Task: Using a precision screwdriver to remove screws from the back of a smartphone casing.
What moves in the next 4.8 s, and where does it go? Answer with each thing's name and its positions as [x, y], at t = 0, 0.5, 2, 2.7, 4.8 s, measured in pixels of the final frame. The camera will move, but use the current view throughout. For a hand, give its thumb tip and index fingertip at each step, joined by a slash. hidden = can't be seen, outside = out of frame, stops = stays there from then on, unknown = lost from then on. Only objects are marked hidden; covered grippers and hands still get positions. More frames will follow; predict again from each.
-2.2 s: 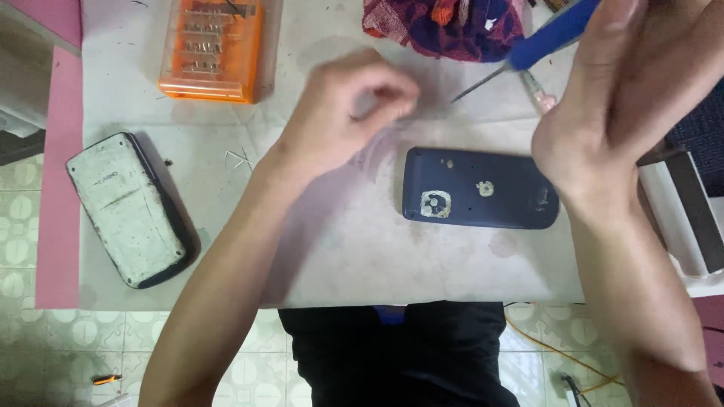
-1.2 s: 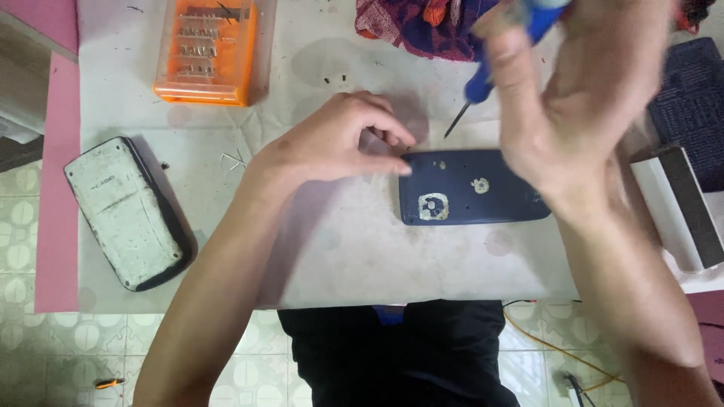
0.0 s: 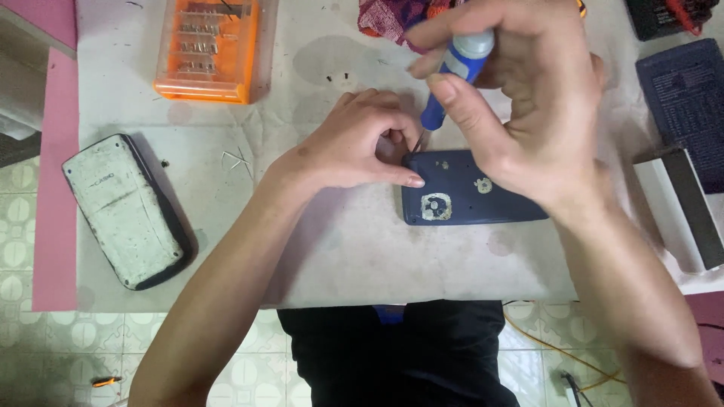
blue and grey precision screwdriver: [446, 88] [441, 81] [459, 90] [456, 104] hidden
left hand: [421, 187]/[408, 157] [420, 188]/[408, 157] [420, 189]/[410, 158] [435, 140]/[451, 95] [403, 171]/[413, 160]
right hand: [437, 80]/[469, 25] [449, 66]/[450, 22] [495, 55]/outside [463, 92]/[440, 64] unknown

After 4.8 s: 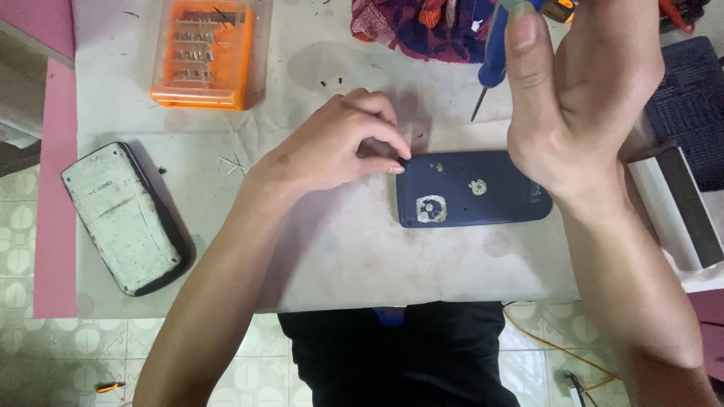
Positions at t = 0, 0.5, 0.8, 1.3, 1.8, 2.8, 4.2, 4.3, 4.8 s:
blue and grey precision screwdriver: hidden hidden hidden [479, 62] [472, 65] [470, 68] stops
left hand: [398, 174]/[407, 162] [408, 168]/[403, 163] [412, 162]/[406, 159] [409, 160]/[403, 156] [410, 159]/[405, 155] [399, 152]/[400, 144] [399, 172]/[400, 169] [395, 177]/[400, 170] [404, 171]/[401, 169]

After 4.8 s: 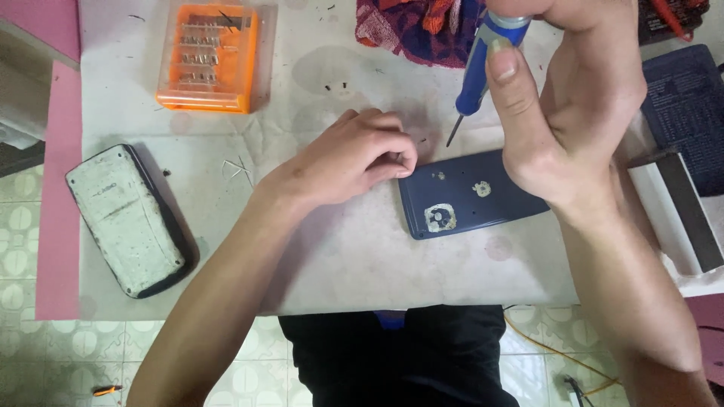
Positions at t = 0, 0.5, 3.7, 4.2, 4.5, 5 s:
blue and grey precision screwdriver: [475, 80] [474, 80] hidden hidden hidden [449, 105]
dark blue phone-like casing with stickers: [477, 191] [477, 192] [480, 191] [482, 192] [481, 192] [448, 154]
left hand: [407, 175]/[404, 174] [407, 170]/[401, 173] [362, 88]/[343, 96] [431, 200]/[412, 166] [436, 200]/[412, 169] [403, 147]/[380, 127]

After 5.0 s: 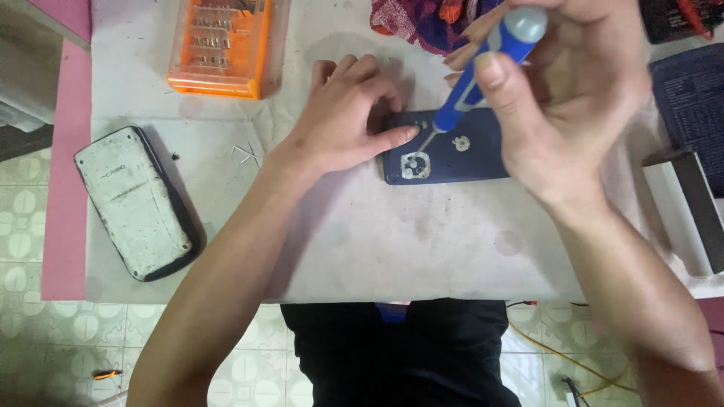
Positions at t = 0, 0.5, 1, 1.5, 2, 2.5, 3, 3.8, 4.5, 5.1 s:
blue and grey precision screwdriver: [468, 88] [439, 112] [434, 119] [432, 122] [419, 128] [428, 120] [434, 123] [438, 129] [415, 155] [421, 136]
left hand: [413, 137]/[390, 116] [414, 135]/[390, 110] [413, 133]/[388, 110] [415, 133]/[388, 110] [410, 136]/[394, 109] [410, 125]/[394, 117] [407, 144]/[434, 110] [412, 147]/[428, 105] [413, 154]/[401, 142] [401, 151]/[411, 123]
right hand: [487, 52]/outside [448, 87]/[482, 32] [442, 103]/[472, 44] [439, 107]/[468, 47] [413, 141]/[429, 73] [442, 112]/[419, 73] [442, 117]/[424, 78] [447, 121]/[451, 88] [402, 177]/[391, 119] [427, 153]/[415, 123]

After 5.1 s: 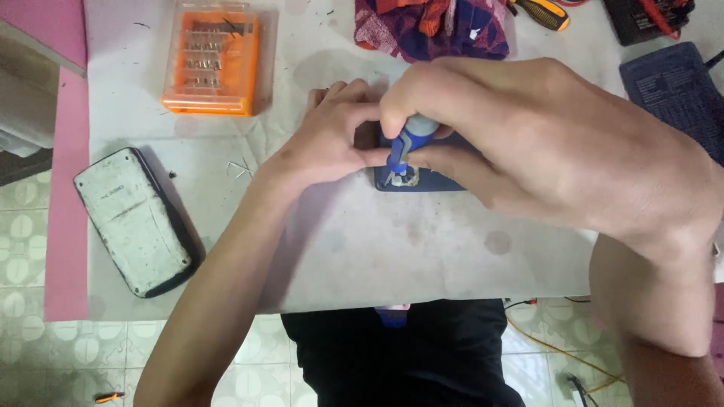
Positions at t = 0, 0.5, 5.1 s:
blue and grey precision screwdriver: [407, 144] [415, 155] [430, 162]
dark blue phone-like casing with stickers: [450, 156] [453, 154] [430, 149]
left hand: [393, 157]/[401, 131] [380, 180]/[409, 140] [406, 175]/[433, 130]
right hand: [415, 159]/[401, 132] [422, 169]/[408, 180] [671, 155]/[633, 156]

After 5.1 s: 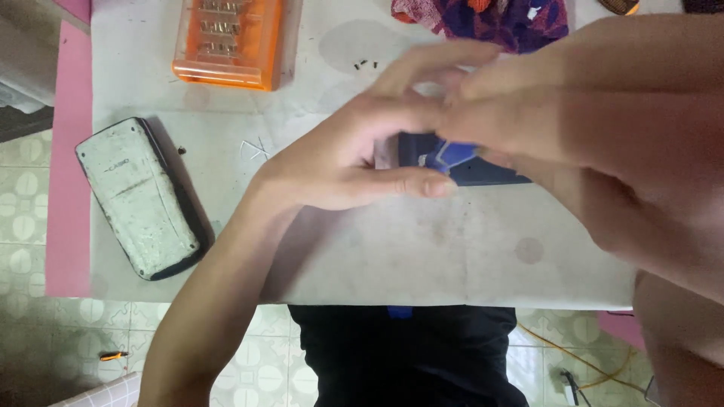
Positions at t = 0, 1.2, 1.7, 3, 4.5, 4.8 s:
blue and grey precision screwdriver: [450, 153] [446, 133] [458, 133] [461, 121] [433, 121] [425, 117]
dark blue phone-like casing with stickers: [481, 157] [476, 149] [473, 149] [465, 150] [475, 155] [472, 149]
left hand: [451, 186]/[486, 134] [468, 181]/[451, 119] [463, 184]/[446, 139] [449, 176]/[430, 134] [448, 177]/[443, 100] [444, 172]/[413, 144]
right hand: [720, 168]/[676, 165] [630, 172]/[599, 172] [595, 168]/[569, 169] [530, 167]/[512, 170] [493, 167]/[480, 169] [486, 168]/[473, 169]

